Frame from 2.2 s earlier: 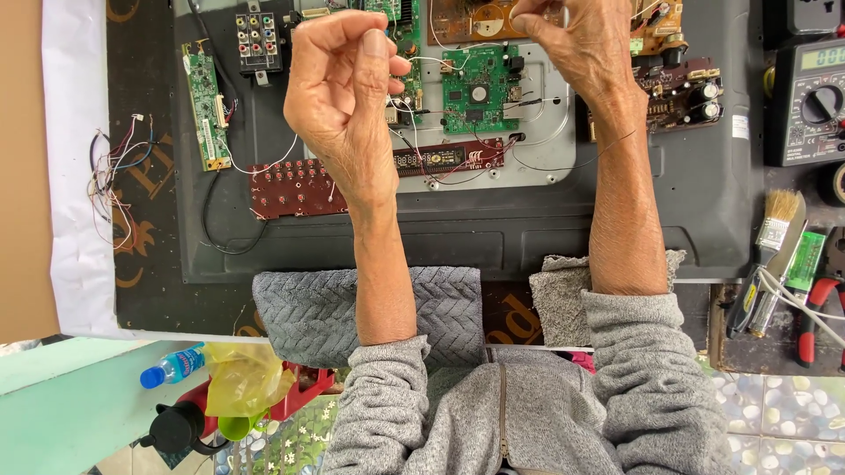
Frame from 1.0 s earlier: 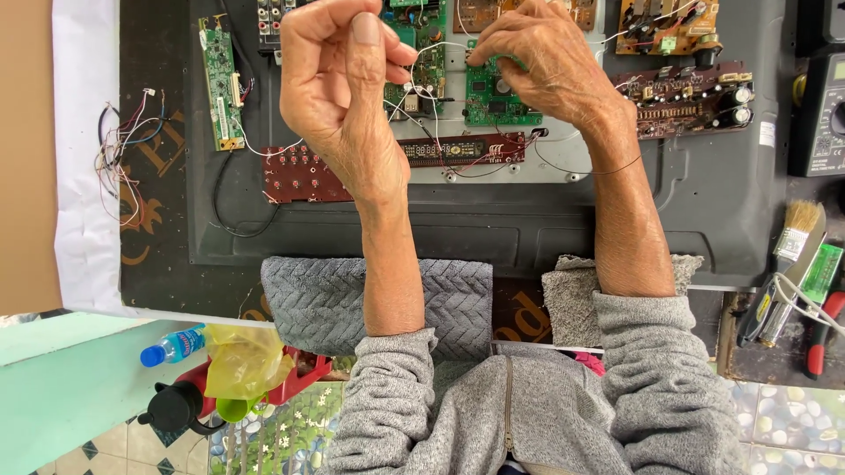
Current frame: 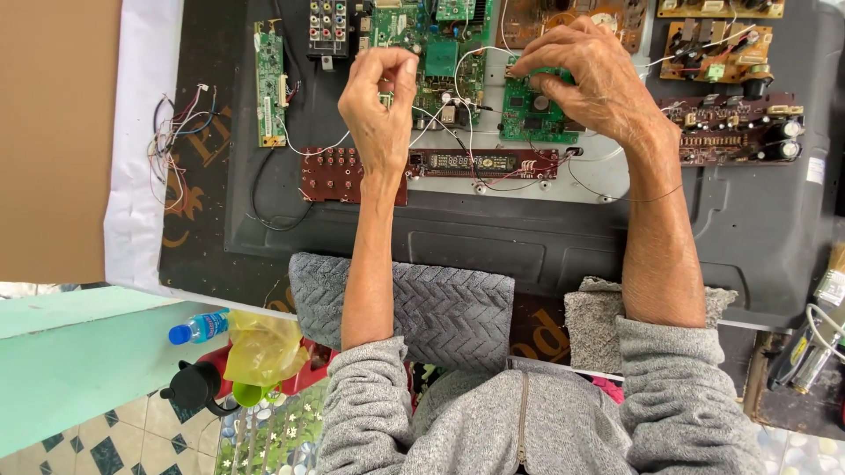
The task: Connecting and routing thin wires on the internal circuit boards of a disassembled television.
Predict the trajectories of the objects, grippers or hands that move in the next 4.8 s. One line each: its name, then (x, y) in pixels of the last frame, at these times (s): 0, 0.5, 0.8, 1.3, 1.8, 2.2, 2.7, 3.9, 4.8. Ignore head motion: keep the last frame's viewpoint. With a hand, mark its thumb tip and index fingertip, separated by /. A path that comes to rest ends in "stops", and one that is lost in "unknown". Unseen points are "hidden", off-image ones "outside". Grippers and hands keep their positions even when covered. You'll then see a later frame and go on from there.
thin white wire with bent end: (470, 125) (470, 125) (470, 125) (470, 125) (474, 133) (478, 161) (488, 204) (488, 178) (477, 137)
left hand: (413, 64)/(420, 71) (438, 107)/(430, 106) (440, 116)/(434, 107) (430, 108)/(430, 111) (445, 113)/(431, 124) (445, 140)/(439, 147) (464, 183)/(461, 186) (456, 143)/(472, 133) (443, 105)/(445, 112)
right hand: (535, 75)/(515, 69) (534, 75)/(515, 64) (534, 75)/(516, 64) (533, 75)/(517, 65) (533, 75)/(518, 69) (534, 75)/(519, 68) (537, 70)/(523, 62) (539, 51)/(539, 42) (545, 43)/(544, 38)

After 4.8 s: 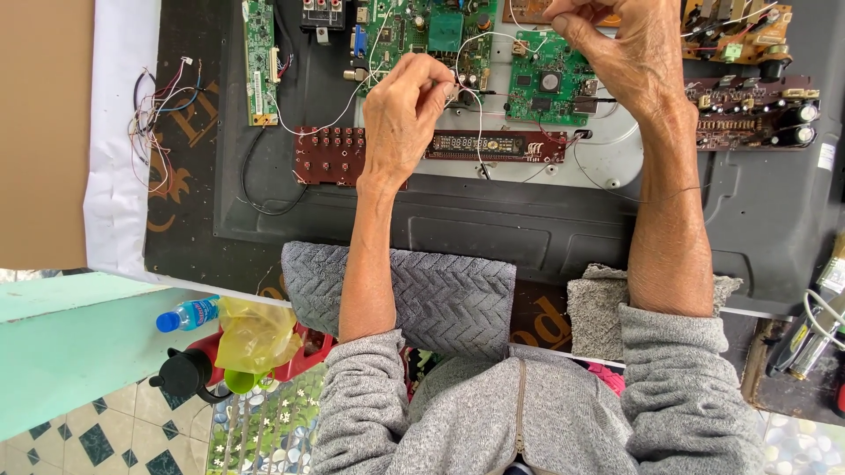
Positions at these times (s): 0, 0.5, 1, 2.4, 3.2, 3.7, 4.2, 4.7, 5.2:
left hand: (445, 83)/(447, 90) (442, 84)/(445, 91) (442, 82)/(446, 85) (445, 55)/(446, 55) (444, 55)/(447, 55) (444, 54)/(447, 54) (447, 55)/(446, 50) (346, 47)/(355, 36) (361, 58)/(358, 52)
right hand: (556, 16)/(555, 11) (582, 2)/outside (597, 43)/(616, 50) (599, 80)/(592, 83) (600, 62)/(594, 80) (595, 72)/(593, 89) (596, 79)/(596, 91) (586, 83)/(588, 85) (587, 79)/(575, 68)

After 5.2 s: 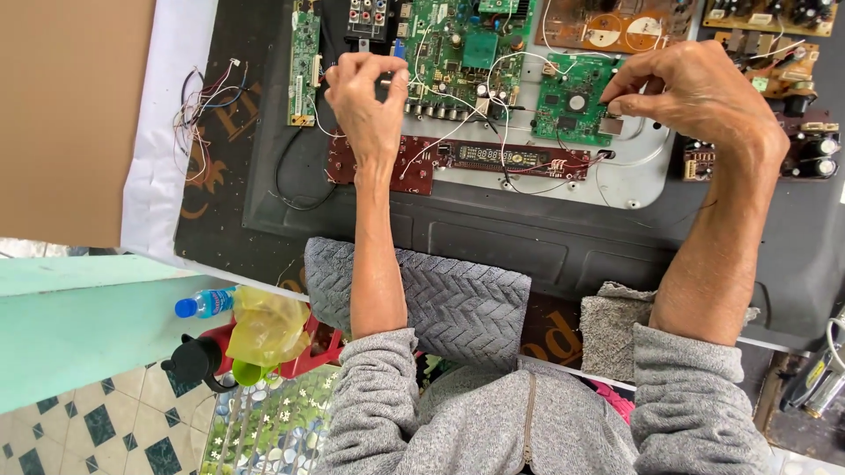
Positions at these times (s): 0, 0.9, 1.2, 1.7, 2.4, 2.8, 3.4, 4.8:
thin white jumper wire: (449, 98) (449, 98) (449, 98) (452, 73) (460, 68) (462, 67) (443, 88) (443, 88)
left hand: (399, 70)/(397, 65) (417, 80)/(429, 75) (413, 77)/(424, 79) (422, 74)/(420, 73) (427, 70)/(423, 73) (433, 71)/(427, 76) (368, 59)/(373, 60) (377, 72)/(377, 70)

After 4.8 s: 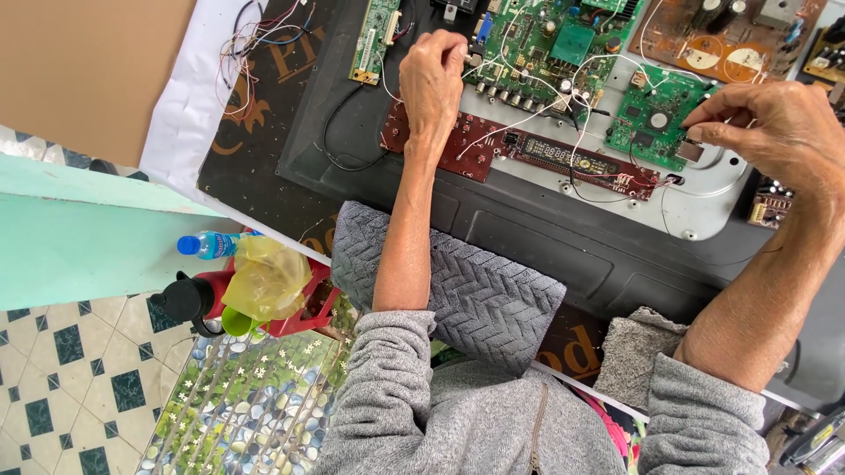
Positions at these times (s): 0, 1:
left hand: (459, 42)/(459, 41) (477, 33)/(467, 10)

